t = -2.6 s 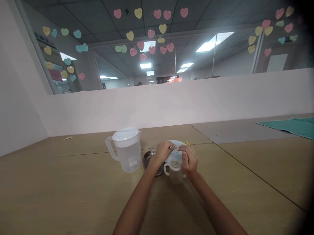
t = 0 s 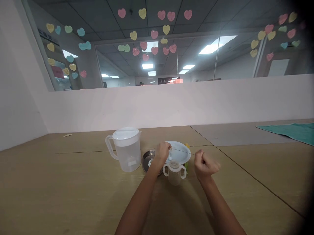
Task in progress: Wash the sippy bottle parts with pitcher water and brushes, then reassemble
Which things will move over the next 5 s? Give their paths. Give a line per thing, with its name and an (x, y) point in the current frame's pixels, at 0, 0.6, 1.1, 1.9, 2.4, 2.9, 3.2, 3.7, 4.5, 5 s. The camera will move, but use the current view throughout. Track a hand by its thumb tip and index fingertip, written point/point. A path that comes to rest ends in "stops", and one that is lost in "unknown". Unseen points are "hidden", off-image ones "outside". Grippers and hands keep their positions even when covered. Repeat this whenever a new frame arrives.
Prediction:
white collar with teat: (151, 163) (151, 163) (151, 163) (151, 163) (151, 163) (151, 163) (152, 164) (181, 146) (189, 152) (189, 147)
clear straw insert with disc: (170, 149) (170, 153) (168, 136) (173, 139) (174, 156) (175, 164) stops
thin wire straw brush: (186, 153) (181, 153) (182, 153) (181, 154) (182, 153) (180, 154) (179, 154) hidden hidden hidden
left hand: (170, 149)/(171, 149) (169, 154)/(170, 157) (172, 143)/(174, 140) (175, 147)/(177, 145) (174, 161)/(177, 160) (155, 160)/(157, 157) (152, 163)/(153, 159) (178, 145)/(177, 145) (186, 149)/(184, 151) (180, 146)/(185, 144)
right hand: (201, 151)/(202, 167) (187, 151)/(187, 158) (187, 153)/(186, 159) (187, 152)/(185, 158) (187, 152)/(187, 156) (189, 153)/(189, 152) (190, 152)/(190, 150) (188, 146)/(184, 143) (192, 149)/(183, 145) (190, 145)/(189, 143)

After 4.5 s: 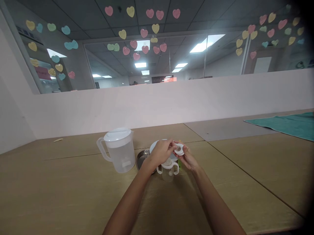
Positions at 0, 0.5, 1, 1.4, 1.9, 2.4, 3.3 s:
white collar with teat: (179, 149) (180, 145) (167, 161) (169, 158) (168, 158) (169, 161) (168, 161)
left hand: (177, 146)/(176, 148) (171, 144)/(176, 142) (164, 170)/(171, 160) (166, 174)/(170, 163) (168, 173)/(172, 161) (167, 173)/(168, 159) (166, 172)/(168, 160)
right hand: (183, 146)/(175, 143) (182, 143)/(181, 141) (164, 163)/(166, 156) (169, 157)/(167, 152) (169, 156)/(166, 150) (173, 158)/(170, 145) (170, 166)/(170, 157)

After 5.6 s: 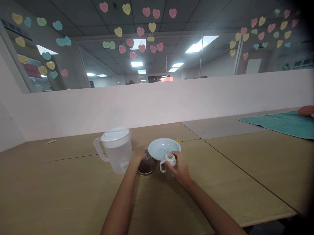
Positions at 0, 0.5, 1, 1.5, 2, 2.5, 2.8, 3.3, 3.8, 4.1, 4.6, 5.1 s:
clear dome cap: (147, 155) (161, 142) (171, 154) (170, 154) (170, 154) (170, 155) (170, 155) (170, 155) (171, 155) (171, 155) (169, 155) (171, 146)
left hand: (148, 155)/(149, 152) (160, 146)/(160, 137) (171, 158)/(174, 150) (170, 160)/(173, 151) (170, 160)/(171, 148) (171, 160)/(172, 153) (171, 160)/(171, 154) (170, 160)/(171, 153) (169, 162)/(175, 153) (168, 161)/(172, 156) (168, 160)/(173, 149) (172, 152)/(173, 141)
right hand: (167, 162)/(170, 154) (166, 163)/(173, 151) (167, 163)/(174, 149) (166, 162)/(173, 149) (167, 162)/(173, 149) (168, 161)/(173, 150) (168, 161)/(172, 151) stops

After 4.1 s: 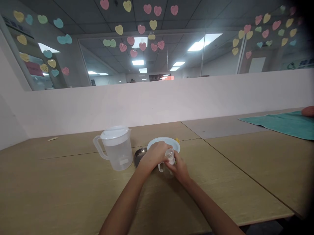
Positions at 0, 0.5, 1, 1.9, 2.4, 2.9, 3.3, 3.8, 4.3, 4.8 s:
white collar with teat: (171, 159) (169, 158) (169, 158) (169, 158) (170, 159) (170, 159) (169, 158) (168, 155) (165, 144) (164, 136)
clear dome cap: (169, 154) (167, 153) (169, 145) (161, 149) hidden hidden hidden hidden hidden hidden
left hand: (166, 159)/(171, 155) (167, 158)/(171, 148) (170, 150)/(172, 140) (161, 149)/(157, 149) (167, 161)/(173, 153) (170, 158)/(170, 154) (171, 154)/(169, 151) (167, 145)/(163, 150) (161, 134)/(158, 142) (160, 129)/(157, 136)

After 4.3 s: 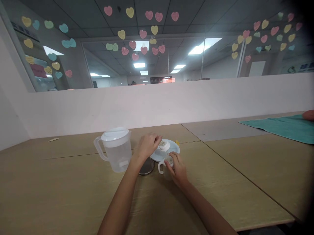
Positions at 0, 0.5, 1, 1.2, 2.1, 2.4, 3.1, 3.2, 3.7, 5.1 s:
white collar with teat: (164, 146) (164, 138) (159, 133) (153, 130) (155, 134) (158, 135) (176, 156) (175, 157) (177, 154) (174, 154)
left hand: (161, 136)/(158, 144) (159, 131)/(157, 138) (153, 128)/(152, 132) (147, 125)/(146, 130) (151, 128)/(150, 133) (154, 130)/(153, 133) (175, 154)/(175, 153) (175, 153)/(174, 153) (176, 147)/(177, 147) (92, 138)/(90, 137)
right hand: (167, 162)/(168, 154) (167, 164)/(165, 154) (173, 158)/(175, 147) (176, 156)/(178, 145) (174, 155)/(169, 153) (177, 154)/(172, 151) (172, 160)/(176, 150) (172, 161)/(176, 150) (174, 159)/(179, 150) (173, 155)/(175, 150)

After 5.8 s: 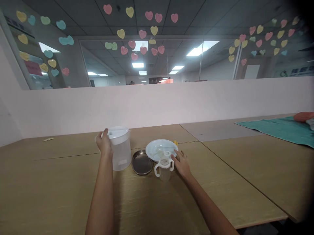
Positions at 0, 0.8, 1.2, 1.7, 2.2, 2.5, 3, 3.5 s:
translucent lidded pitcher: (118, 149) (128, 140) (134, 136) (141, 136) (142, 135) (146, 134) (140, 135) (116, 148)
left hand: (107, 129)/(104, 131) (136, 129)/(131, 122) (141, 129)/(134, 120) (137, 125)/(132, 119) (152, 134)/(146, 117) (152, 133)/(145, 116) (141, 126)/(134, 116) (118, 128)/(102, 126)

